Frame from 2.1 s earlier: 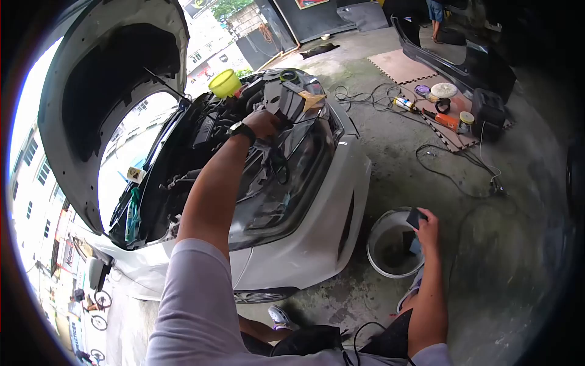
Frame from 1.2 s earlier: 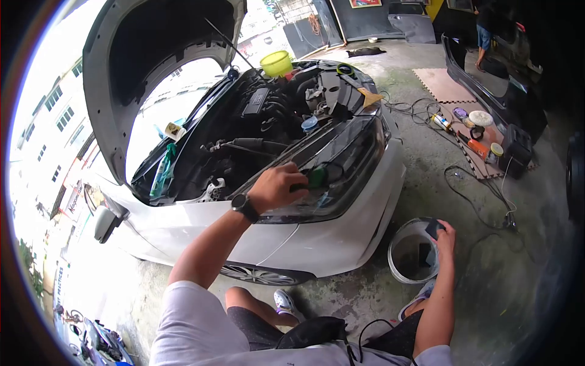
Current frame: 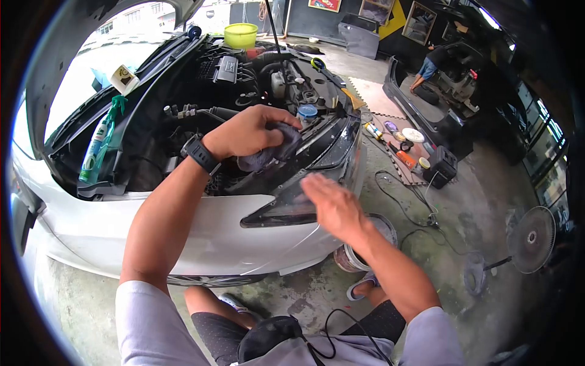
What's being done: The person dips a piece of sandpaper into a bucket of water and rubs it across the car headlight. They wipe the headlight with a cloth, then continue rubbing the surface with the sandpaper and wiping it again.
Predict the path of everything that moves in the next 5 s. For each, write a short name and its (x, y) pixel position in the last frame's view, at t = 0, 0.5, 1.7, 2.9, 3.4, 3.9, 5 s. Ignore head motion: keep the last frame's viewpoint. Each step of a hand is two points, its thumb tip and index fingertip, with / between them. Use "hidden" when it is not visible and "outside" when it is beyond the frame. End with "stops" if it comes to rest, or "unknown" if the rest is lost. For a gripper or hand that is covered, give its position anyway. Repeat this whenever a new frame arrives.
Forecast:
grey and green cloth: (272, 149) (282, 157) (282, 175) (297, 156) (298, 149) (302, 150) (292, 163)
left hand: (278, 139)/(298, 126) (299, 151)/(305, 135) (285, 165)/(292, 148) (299, 161)/(298, 130) (302, 144)/(288, 121) (307, 146)/(296, 125) (299, 153)/(289, 130)
right hand: (319, 195)/(305, 180) (317, 199)/(304, 181) (301, 216)/(291, 194) (309, 219)/(300, 198) (324, 200)/(314, 181) (320, 193)/(311, 173) (312, 202)/(302, 181)

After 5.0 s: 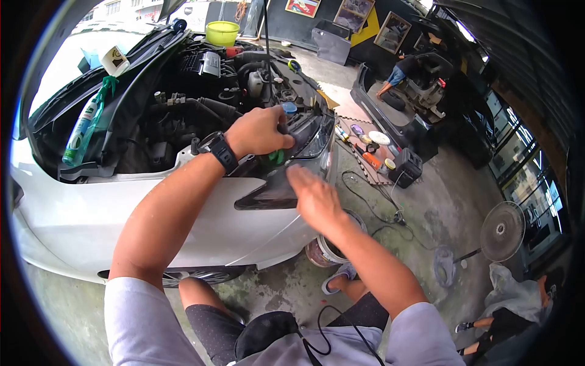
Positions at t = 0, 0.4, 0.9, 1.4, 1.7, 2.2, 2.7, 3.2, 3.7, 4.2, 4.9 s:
grey and green cloth: (282, 150) (283, 146) (280, 163) (264, 155) (261, 161) (257, 160) (263, 162) stops
dark piece of sandpaper: hidden hidden hidden (269, 210) (261, 213) (259, 213) (257, 212) (254, 211) hidden hidden (278, 197)
left hand: (290, 140)/(279, 120) (293, 132)/(285, 116) (291, 155)/(289, 136) (276, 141)/(274, 125) (273, 153)/(276, 139) (260, 156)/(270, 139) (268, 159)/(276, 143) (271, 159)/(277, 142) (264, 162)/(271, 144) stops
right hand: (299, 187)/(289, 167) (299, 185)/(292, 166) (298, 196)/(291, 179) (274, 212)/(262, 198) (270, 215)/(255, 201) (292, 206)/(276, 189) (283, 202)/(264, 193) (264, 210)/(245, 203) (279, 202)/(262, 192) (283, 208)/(264, 194) (281, 202)/(263, 192)

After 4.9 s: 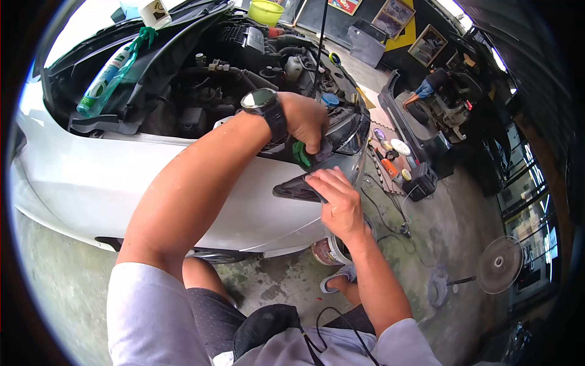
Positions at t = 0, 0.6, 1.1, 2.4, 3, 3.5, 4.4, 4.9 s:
dark piece of sandpaper: (320, 189) (319, 190) (296, 201) (299, 203) hidden hidden hidden hidden
right hand: (322, 195)/(305, 181) (323, 192)/(310, 180) (308, 206)/(292, 189) (306, 210)/(299, 188) (326, 200)/(316, 179) (330, 197)/(320, 178) (329, 185)/(323, 169) (332, 182)/(321, 163)

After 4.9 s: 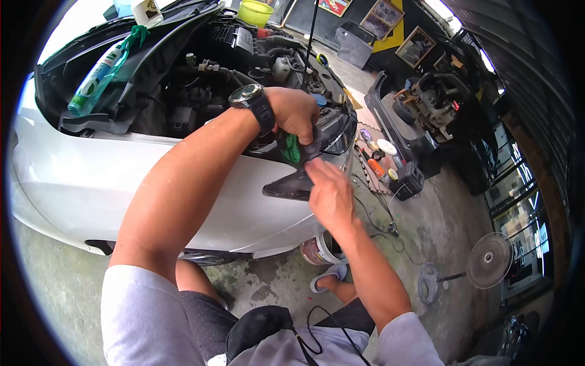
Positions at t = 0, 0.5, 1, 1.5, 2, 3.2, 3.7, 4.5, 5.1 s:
grey and green cloth: (298, 146) (300, 145) (297, 146) (310, 136) (322, 135) (330, 141) (325, 150) (310, 156) (307, 153)
left hand: (302, 140)/(306, 124) (306, 135)/(310, 120) (283, 149)/(296, 125) (306, 133)/(314, 111) (321, 136)/(334, 117) (327, 144)/(335, 123) (318, 149)/(327, 129) (304, 154)/(315, 139) (302, 150)/(310, 135)
right hand: (320, 181)/(310, 162) (324, 180)/(313, 162) (325, 176)/(317, 161) (322, 178)/(315, 160) (317, 182)/(309, 165) (332, 183)/(329, 161) (325, 197)/(321, 173) (309, 205)/(318, 177) (311, 207)/(322, 183)

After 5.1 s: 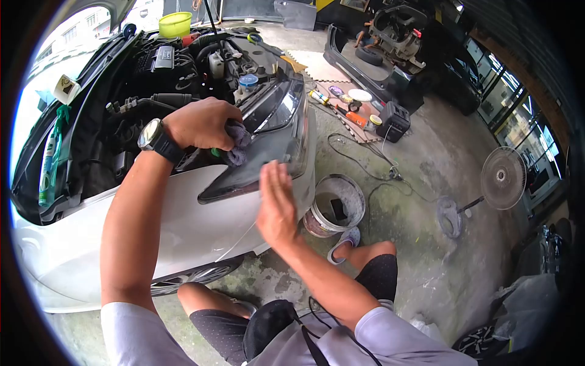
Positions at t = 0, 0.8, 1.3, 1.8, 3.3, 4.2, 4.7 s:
left hand: (225, 144)/(232, 123) (224, 144)/(234, 123) (228, 142)/(238, 122) (225, 145)/(235, 123) (224, 145)/(234, 125) (227, 161)/(241, 125) (227, 140)/(234, 120)
right hand: (264, 194)/(262, 166) (259, 197)/(257, 171) (263, 197)/(262, 168) (278, 185)/(278, 156) (272, 183)/(271, 154) (274, 181)/(271, 155) (253, 199)/(249, 171)

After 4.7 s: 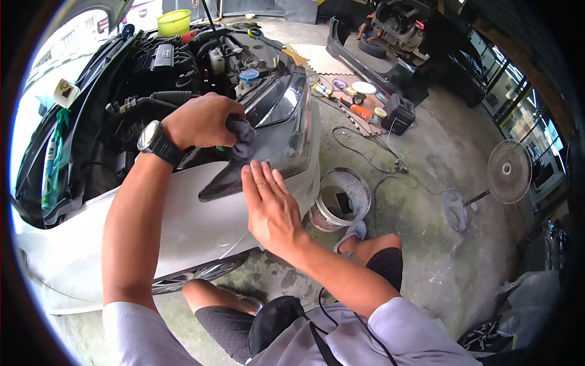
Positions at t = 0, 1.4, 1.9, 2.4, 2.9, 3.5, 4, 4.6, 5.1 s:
grey and green cloth: (239, 137) (238, 141) (233, 143) (232, 141) (232, 129) (254, 157) (270, 109) (262, 108) (262, 108)
dark piece of sandpaper: hidden hidden hidden hidden hidden (351, 198) (343, 218) (324, 246) (262, 207)
left hand: (228, 136)/(234, 115) (226, 150)/(234, 128) (227, 145)/(229, 120) (224, 152)/(229, 123) (226, 131)/(226, 111) (255, 167)/(254, 144) (275, 124)/(264, 92) (327, 257)/(322, 237) (267, 201)/(271, 195)
right hand: (255, 196)/(250, 167) (283, 168)/(281, 142) (260, 188)/(253, 161) (277, 171)/(274, 144) (272, 178)/(265, 151) (358, 195)/(352, 175) (348, 216)/(344, 211) (320, 239)/(317, 233) (337, 210)/(331, 211)

